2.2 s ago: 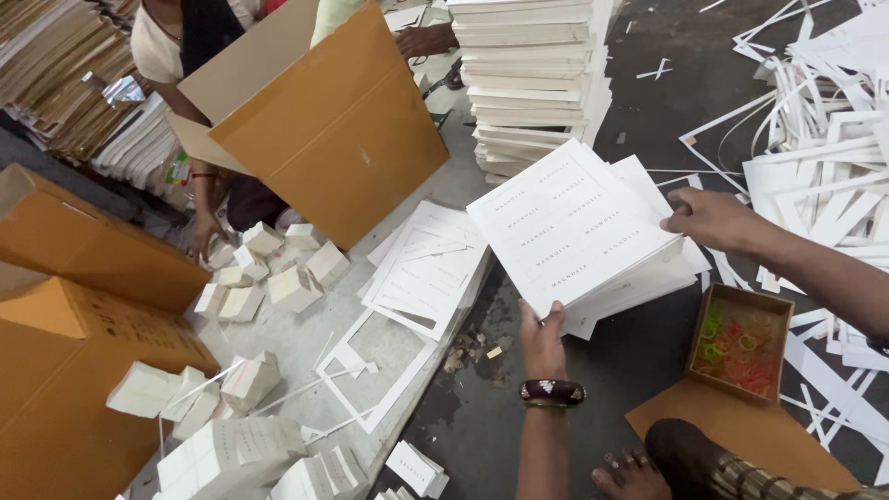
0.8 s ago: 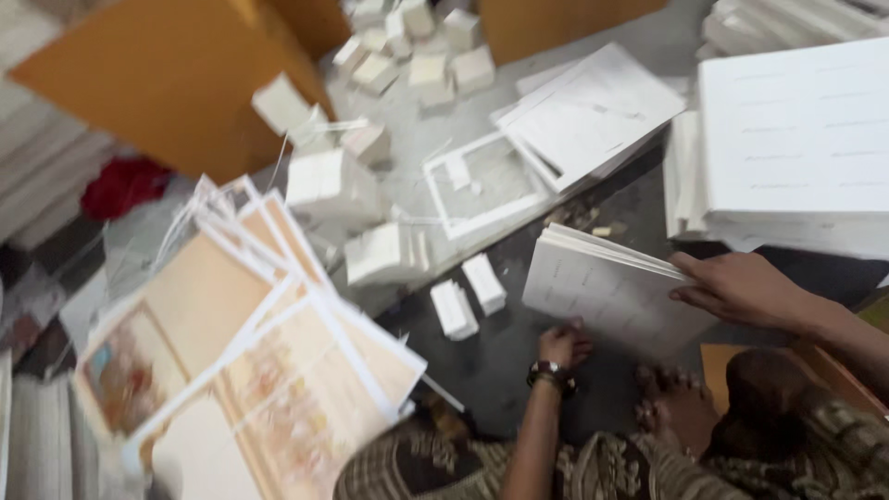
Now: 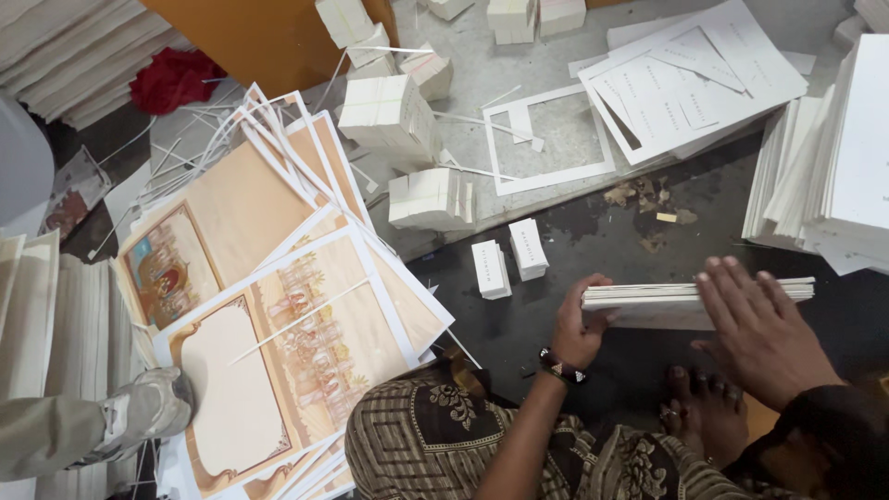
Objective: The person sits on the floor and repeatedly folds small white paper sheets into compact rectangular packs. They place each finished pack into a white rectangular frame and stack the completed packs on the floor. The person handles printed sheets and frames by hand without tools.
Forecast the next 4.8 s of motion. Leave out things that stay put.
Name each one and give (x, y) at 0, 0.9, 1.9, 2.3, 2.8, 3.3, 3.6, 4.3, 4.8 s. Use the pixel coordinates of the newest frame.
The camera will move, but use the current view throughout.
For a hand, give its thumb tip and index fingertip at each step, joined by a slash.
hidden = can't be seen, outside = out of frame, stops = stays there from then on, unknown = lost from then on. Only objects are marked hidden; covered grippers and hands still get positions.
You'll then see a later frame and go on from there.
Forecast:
stack of white die-cut printed sheets: (688, 299) (686, 312) (660, 304) (637, 331) (639, 339) (643, 350) (640, 350) (650, 347) (650, 345)
left hand: (612, 307)/(600, 281) (605, 322)/(578, 280) (591, 306)/(587, 292) (585, 318)/(584, 306) (593, 336)/(591, 323) (606, 354)/(614, 336) (600, 348)/(613, 330) (595, 311)/(609, 321) (584, 297)/(591, 315)
right hand: (697, 337)/(700, 271) (737, 344)/(763, 283) (715, 307)/(708, 299) (685, 320)/(689, 313) (599, 280)/(613, 288) (600, 290)/(608, 302) (601, 280)/(607, 290) (611, 319)/(614, 317) (603, 325)/(610, 315)

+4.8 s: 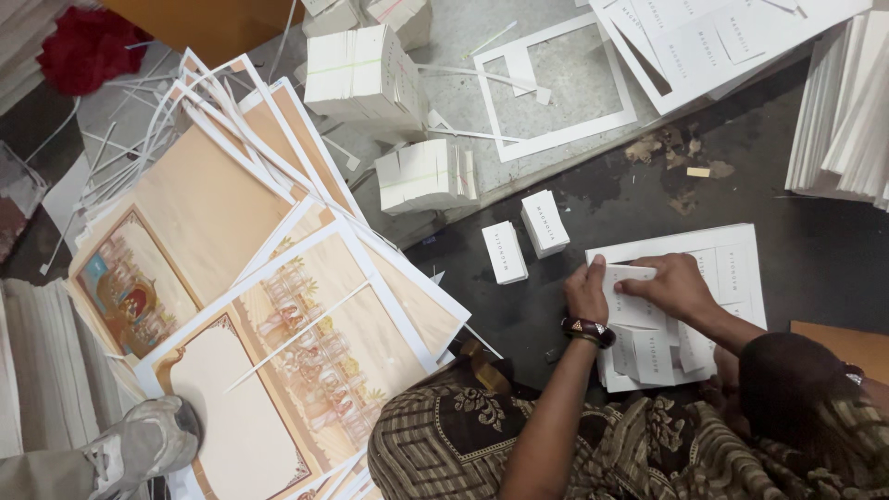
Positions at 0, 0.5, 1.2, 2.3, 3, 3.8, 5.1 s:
small pack of white cards: (633, 294) (647, 276) (624, 268) (684, 268) (675, 262) (678, 261) (673, 266)
left hand: (597, 256)/(603, 273) (574, 258)/(584, 261) (568, 268)/(578, 245) (663, 284)/(654, 246) (642, 279)/(632, 237) (650, 272)/(649, 238) (660, 271)/(646, 249)
right hand: (621, 286)/(626, 273) (648, 263)/(647, 251) (630, 266)/(623, 251) (679, 288)/(693, 240) (681, 273)/(676, 243) (678, 267)/(685, 236) (695, 259)/(706, 250)

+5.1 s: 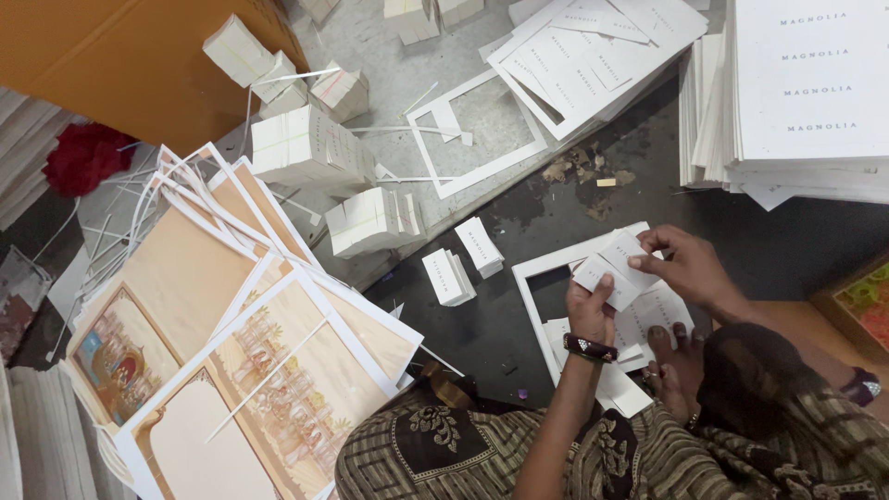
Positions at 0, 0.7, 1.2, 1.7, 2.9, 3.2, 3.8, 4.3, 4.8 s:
small pack of white cards: (617, 271) (646, 246) (572, 294) (503, 222) (532, 211) stops
left hand: (608, 277)/(594, 259) (588, 267)/(579, 254) (542, 283)/(564, 270) (542, 305)/(538, 300) (572, 350)/(565, 350) (598, 380)/(601, 359) (586, 338)/(567, 330) (582, 324)/(562, 316) (573, 302)/(571, 305)
right hand: (633, 261)/(642, 252) (640, 249)/(636, 238) (575, 293)/(568, 270) (508, 210)/(507, 206) (668, 396)/(617, 352) (671, 410)/(610, 373) (602, 335)/(592, 302) (600, 346)/(587, 310) (606, 357)/(603, 326)

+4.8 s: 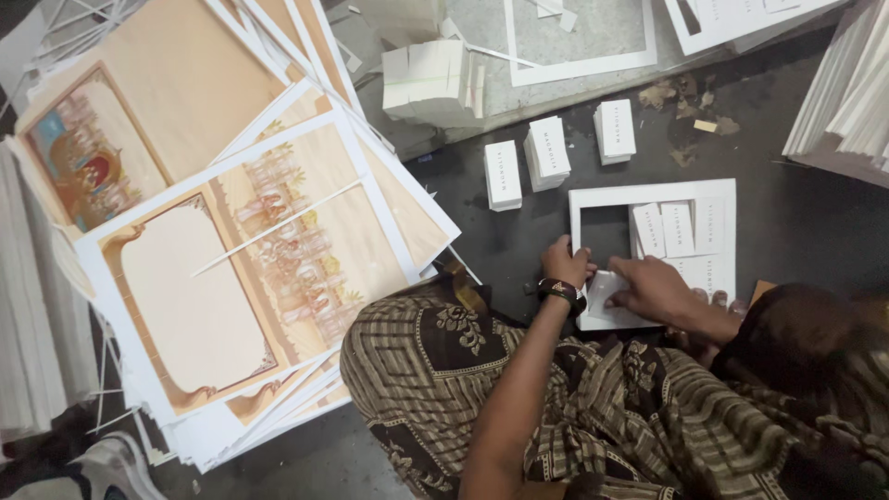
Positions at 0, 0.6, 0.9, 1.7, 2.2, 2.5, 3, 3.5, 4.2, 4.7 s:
small pack of white cards: (606, 293) (608, 300) (622, 284) (656, 239) (687, 238) (681, 243) (693, 214) (634, 228) (617, 128) (611, 120)
left hand: (588, 245)/(584, 248) (584, 245)/(580, 245) (579, 243)/(573, 241) (649, 255)/(642, 240) (647, 256)/(650, 215) (640, 250)/(647, 229) (664, 224)/(649, 206) (609, 224)/(619, 229) (605, 260)/(597, 249) (609, 267)/(594, 252)
right hand: (608, 304)/(614, 275) (601, 313)/(619, 293) (610, 289)/(631, 269) (687, 225)/(676, 204) (675, 265)/(690, 219) (666, 253)/(673, 231) (679, 217)/(692, 209) (628, 233)/(627, 219) (597, 124)/(627, 126) (574, 136)/(643, 71)

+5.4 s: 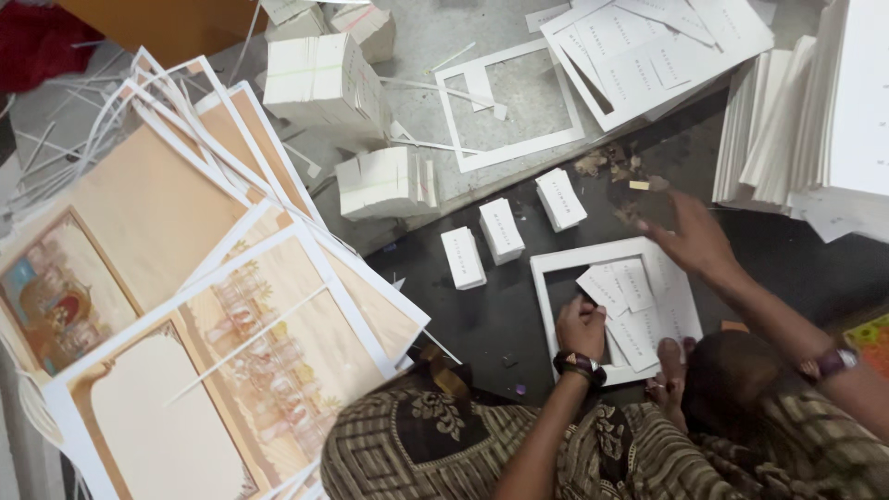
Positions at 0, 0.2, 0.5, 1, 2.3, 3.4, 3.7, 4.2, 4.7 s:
small pack of white cards: (615, 286) (617, 282) (612, 279) (616, 287) (623, 290) (600, 286) (584, 284) (584, 282) (580, 290)
left hand: (603, 308)/(585, 296) (620, 288)/(585, 276) (618, 274)/(574, 276) (621, 284)/(616, 273) (630, 293)/(620, 282) (606, 285)/(598, 271) (587, 284)/(569, 267) (579, 290)/(561, 266) (573, 289)/(560, 275)
right hand: (637, 226)/(663, 188) (650, 272)/(672, 246) (640, 255)/(655, 251) (657, 245)/(642, 248) (595, 249)/(603, 249) (640, 294)/(635, 285) (597, 290)/(589, 276) (589, 287)/(581, 253) (588, 286)/(581, 268)

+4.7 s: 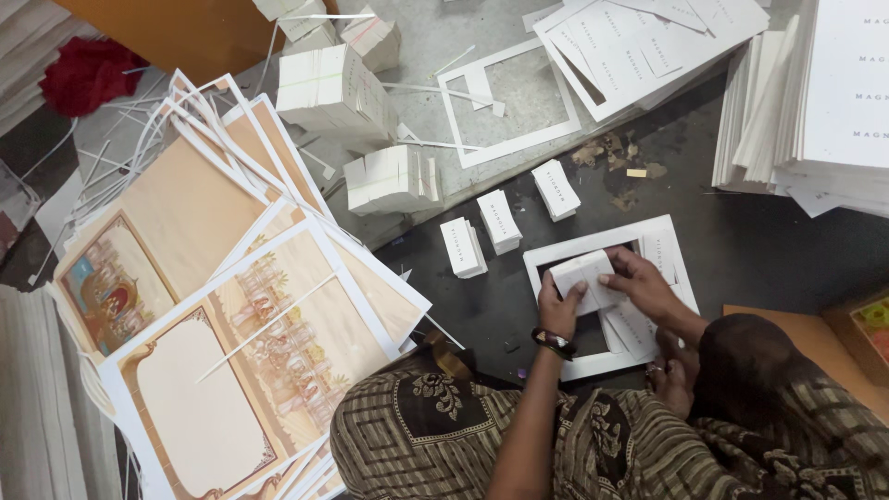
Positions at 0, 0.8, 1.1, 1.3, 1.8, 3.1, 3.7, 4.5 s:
small pack of white cards: (586, 281) (607, 287) (615, 297) (607, 299) (612, 302) (626, 304) (583, 273) (591, 284)
left hand: (584, 282)/(572, 268) (615, 299)/(610, 276) (620, 306)/(617, 285) (612, 304)/(608, 284) (618, 303)/(611, 287) (630, 301)/(625, 282) (592, 282)/(580, 269) (594, 291)/(585, 277)
right hand: (598, 278)/(592, 260) (624, 271)/(625, 266) (633, 267)/(635, 262) (663, 228)/(662, 230) (640, 248)/(642, 240) (608, 256)/(602, 242) (636, 255)/(638, 227) (635, 265)/(639, 257)

